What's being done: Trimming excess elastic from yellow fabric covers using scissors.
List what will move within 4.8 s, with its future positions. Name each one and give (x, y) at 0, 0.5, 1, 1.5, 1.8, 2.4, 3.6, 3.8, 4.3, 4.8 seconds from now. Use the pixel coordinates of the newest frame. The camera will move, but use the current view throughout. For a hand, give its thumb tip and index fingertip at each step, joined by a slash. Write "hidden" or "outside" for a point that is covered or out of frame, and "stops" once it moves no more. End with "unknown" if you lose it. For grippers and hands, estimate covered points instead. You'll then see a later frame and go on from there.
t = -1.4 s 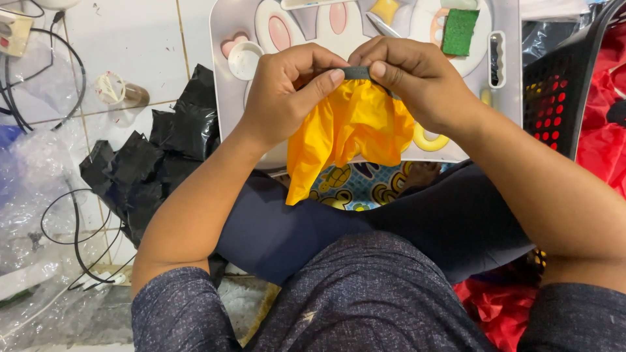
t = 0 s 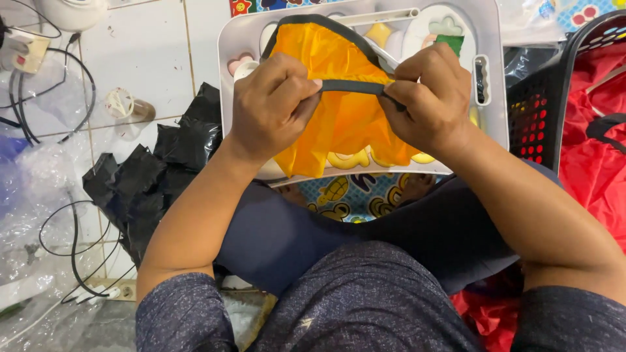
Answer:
yellow fabric cover with dark elastic: (337, 103) (344, 122) (362, 123) (341, 156) (359, 147) (364, 131) (369, 123) (367, 121) (378, 124) (365, 140)
left hand: (318, 81)/(312, 90) (310, 77)/(302, 83) (297, 60)/(298, 79) (343, 102)/(337, 113) (331, 88)/(318, 103) (317, 84)/(309, 96) (317, 74)/(306, 91) (309, 72)/(300, 93) (333, 83)/(321, 93) (329, 87)/(322, 91)
right hand: (380, 83)/(393, 92) (391, 81)/(404, 88) (422, 45)/(423, 47) (363, 122)/(357, 94) (378, 93)/(382, 95) (420, 51)/(430, 51) (399, 57)/(413, 80) (416, 51)/(428, 79) (432, 45)/(444, 73) (404, 68)/(403, 69)

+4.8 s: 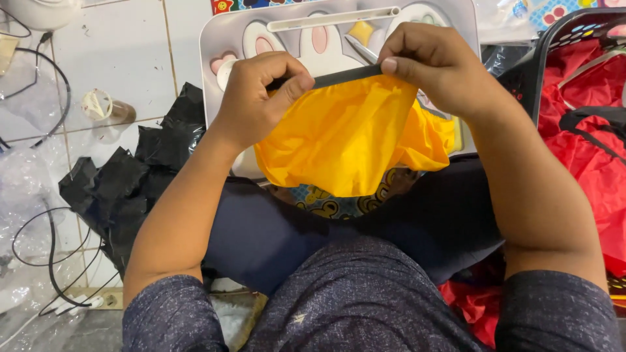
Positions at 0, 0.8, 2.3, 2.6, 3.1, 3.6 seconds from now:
yellow fabric cover with dark elastic: (350, 135) (356, 138) (338, 137) (334, 145) (336, 146) (301, 121)
left hand: (313, 83)/(306, 87) (325, 96)/(319, 100) (313, 85)/(321, 83) (325, 88)/(330, 85) (326, 89)/(321, 91) (208, 39)/(220, 17)
right hand: (386, 63)/(385, 65) (389, 66)/(392, 62) (360, 58)/(362, 64) (343, 90)/(345, 74) (356, 75)/(355, 70) (410, 24)/(408, 28)

